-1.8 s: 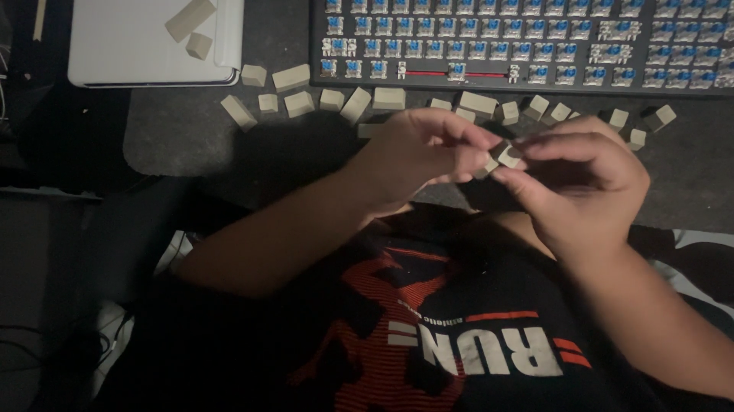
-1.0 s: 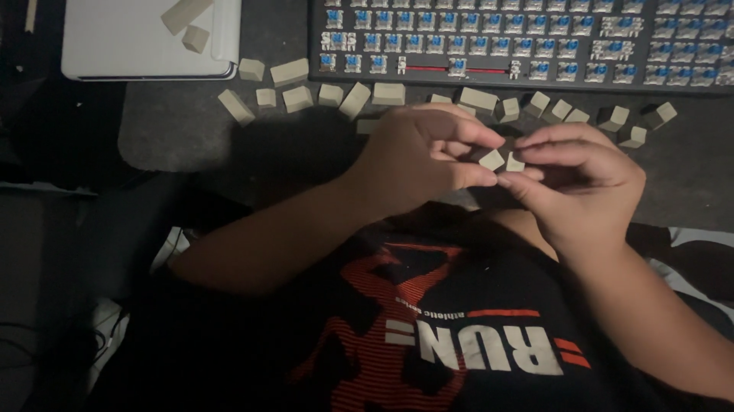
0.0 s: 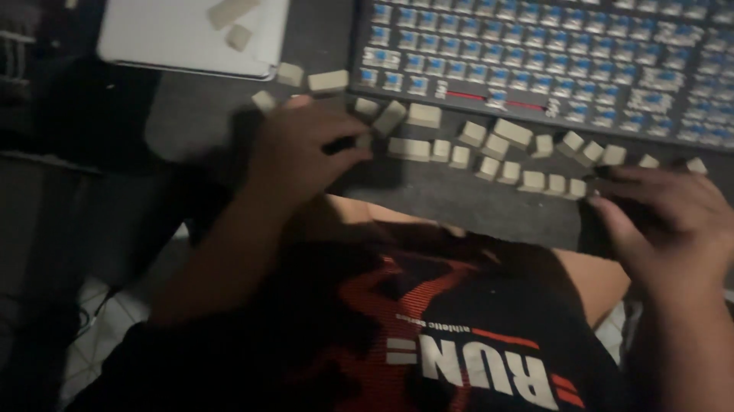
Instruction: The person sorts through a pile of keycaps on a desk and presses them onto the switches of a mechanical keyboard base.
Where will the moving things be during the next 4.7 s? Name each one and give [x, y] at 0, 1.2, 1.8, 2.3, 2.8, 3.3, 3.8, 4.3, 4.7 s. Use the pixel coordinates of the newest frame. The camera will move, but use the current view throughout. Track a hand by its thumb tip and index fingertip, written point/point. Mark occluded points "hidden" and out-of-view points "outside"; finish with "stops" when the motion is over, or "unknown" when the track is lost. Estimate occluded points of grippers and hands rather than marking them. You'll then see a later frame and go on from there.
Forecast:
small beige keycap: [595, 190] hidden hidden hidden hidden hidden hidden hidden [570, 200]
long beige keycap: [233, 10] [233, 10] [233, 10] [237, 20] [252, 10] [325, 36] [312, 46] [308, 49] [300, 45]
small beige keycap: [290, 74] [290, 74] [297, 60] [303, 46] [306, 68] stops
left hand: [368, 155]/[358, 130] [198, 80]/[196, 48] [202, 62]/[179, 13] [203, 50]/[190, 13] [211, 32]/[192, 2] [278, 38]/[299, 32] [260, 35]/[274, 34] [264, 43]/[269, 46] [259, 39]/[263, 44]
right hand: [597, 206]/[612, 192] [319, 112]/[317, 79] [290, 100]/[304, 75] [316, 69]/[331, 42] [403, 60]/[414, 14] [499, 139]/[506, 123] [613, 145]/[595, 130] [665, 132]/[640, 126] [668, 130]/[662, 130]

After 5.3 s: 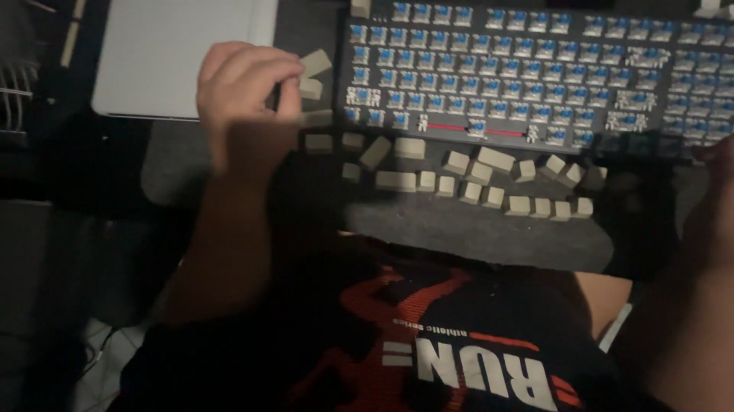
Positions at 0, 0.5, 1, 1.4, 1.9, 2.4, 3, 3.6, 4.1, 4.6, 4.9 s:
left hand: [285, 71]/[295, 66] [302, 72]/[311, 73] [317, 69]/[324, 67] [369, 56]/[370, 55] [469, 16]/[471, 4] [615, 97]/[654, 58] outside outside outside outside outside
right hand: [718, 160]/[701, 157] outside/[709, 158] outside [699, 173]/[716, 160] outside outside outside outside outside outside outside

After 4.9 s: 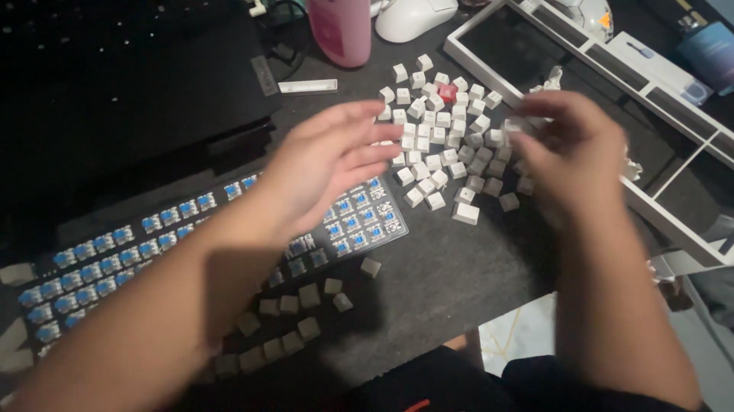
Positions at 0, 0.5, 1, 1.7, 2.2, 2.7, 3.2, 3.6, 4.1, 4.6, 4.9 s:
small white keycap: [513, 128] [408, 150] [306, 171] [309, 165] [312, 168] [310, 164] [311, 170] stops
small white keycap: hidden [405, 81] [405, 81] [405, 81] [405, 81] [405, 81] [405, 81] [405, 81] [405, 81] [395, 93] [390, 99]
left hand: [373, 134]/[388, 117] [338, 166]/[369, 158] [290, 145]/[328, 139] [266, 129]/[332, 134] [285, 148]/[333, 138] [308, 163]/[331, 138] [304, 153]/[327, 138] [304, 157]/[329, 138] [288, 144]/[336, 142] [309, 168]/[332, 140] [309, 163]/[334, 140]
right hand: [503, 140]/[514, 109] [355, 216]/[346, 191] [517, 47]/[516, 17] [508, 74]/[500, 54] [509, 71]/[502, 51] [509, 71]/[502, 50] [506, 72]/[503, 50] [508, 69]/[509, 50] [424, 89]/[416, 68] [419, 93]/[411, 70] [402, 103]/[398, 82]

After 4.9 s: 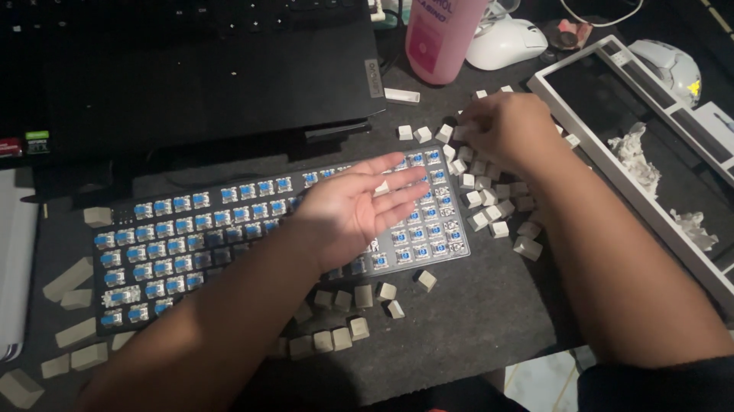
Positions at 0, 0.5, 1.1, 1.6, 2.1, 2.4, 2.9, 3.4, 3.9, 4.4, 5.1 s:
small white keycap: [381, 187] [374, 186] [371, 188] [363, 181] [366, 183] [366, 185] [372, 185] [371, 188] [373, 183] [378, 168] [386, 170]
small white keycap: [462, 132] [390, 184] [387, 180] [383, 180] [388, 183] [386, 188] [391, 188] [392, 189] [394, 183] [401, 163] [409, 167]
small white keycap: [444, 134] [434, 138] [418, 145] [367, 192] [371, 194] [370, 197] [376, 195] [375, 198] [375, 194] [381, 179] [389, 181]
white spacebar keycap: [401, 95] [401, 95] [401, 95] [401, 95] [401, 95] [397, 100] [545, 195] [493, 313] stops
small white keycap: hidden hidden hidden hidden hidden hidden [544, 125] [544, 125] [544, 125] [544, 125] [538, 112]
left hand: [380, 176]/[401, 159] [373, 164]/[398, 161] [371, 165]/[396, 161] [358, 156]/[393, 159] [359, 158]/[393, 160] [361, 164]/[395, 164] [366, 164]/[399, 164] [368, 167]/[401, 165] [369, 165]/[402, 164] [365, 139]/[405, 145] [378, 148]/[411, 143]
right hand: [467, 137]/[467, 117] [436, 139]/[434, 115] [434, 149]/[429, 127] [563, 60]/[570, 41] [464, 105]/[459, 83] [405, 106]/[403, 94] [591, 192]/[564, 180] [521, 271]/[502, 236] [622, 70]/[626, 53] [591, 110]/[587, 88] [540, 116]/[544, 102]

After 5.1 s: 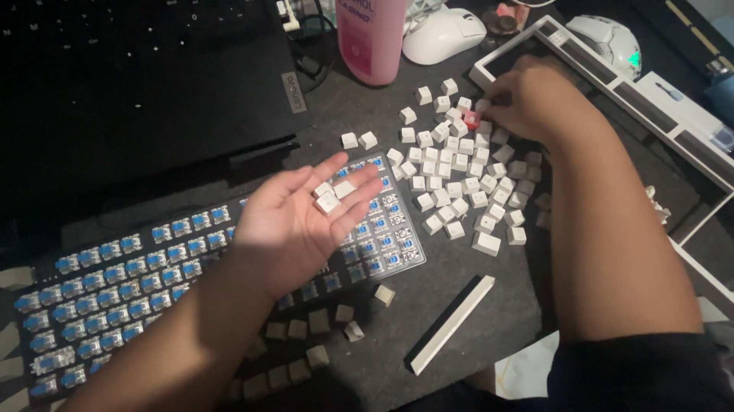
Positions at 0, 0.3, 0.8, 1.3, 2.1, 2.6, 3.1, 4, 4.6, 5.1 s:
small white keycap: [323, 191] [334, 199] [327, 209] [323, 210] [327, 208] [332, 209] [334, 211] [334, 217] [333, 214] [330, 211]
small white keycap: [343, 189] [353, 198] [348, 206] [344, 208] [347, 206] [351, 208] [354, 209] [354, 217] [352, 213] [351, 210]
small white keycap: [483, 106] [385, 166] [331, 226] [328, 228] [330, 229] [335, 230] [338, 230] [336, 240] [334, 236] [334, 232]
small white keycap: hidden hidden hidden [445, 116] [314, 220] [318, 221] [321, 222] [320, 230] [318, 227] [315, 223]
left hand: [309, 171]/[348, 158] [320, 178]/[359, 173] [314, 183]/[356, 182] [313, 183]/[353, 182] [312, 182]/[354, 184] [315, 181]/[358, 184] [315, 183]/[361, 187] [317, 188]/[361, 194] [314, 183]/[359, 189] [312, 182]/[356, 188]
right hand: [488, 108]/[490, 93] [403, 179]/[400, 151] [449, 138]/[444, 113] [434, 130]/[442, 115] [545, 100]/[546, 78] [534, 129]/[527, 120] [515, 144]/[503, 144] [465, 217]/[454, 208] [525, 170]/[525, 161] [539, 169]/[546, 159]

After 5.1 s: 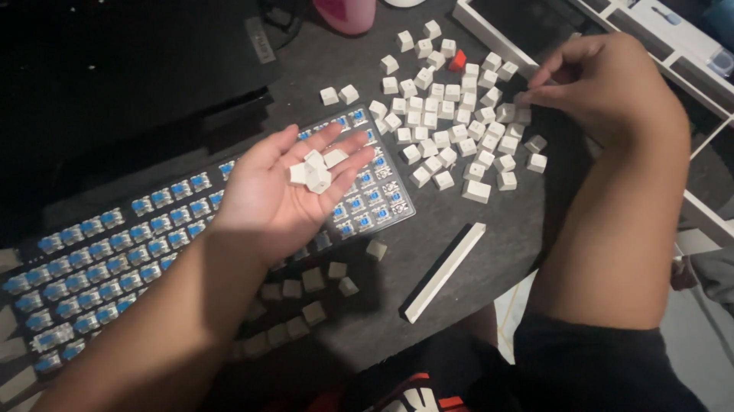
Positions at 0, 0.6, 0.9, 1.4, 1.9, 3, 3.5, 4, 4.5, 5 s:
small white keycap: [475, 172] [475, 172] [475, 172] [475, 172] [475, 172] [475, 172] [475, 173] [380, 152] [335, 153] [340, 150]
left hand: [290, 128]/[339, 132] [295, 125]/[343, 127] [292, 120]/[338, 123] [294, 122]/[338, 124] [294, 120]/[338, 122] [292, 122]/[339, 123] [293, 126]/[338, 128] [300, 135]/[345, 135] [303, 140]/[344, 137] [312, 137]/[351, 133]
right hand: [533, 102]/[541, 91] [579, 43]/[589, 37] [581, 49]/[590, 40] [586, 54]/[592, 48] [640, 49]/[649, 37] [629, 48]/[641, 41] [505, 177]/[486, 161] [397, 166]/[393, 137] [487, 127]/[478, 75] [564, 178]/[555, 138]

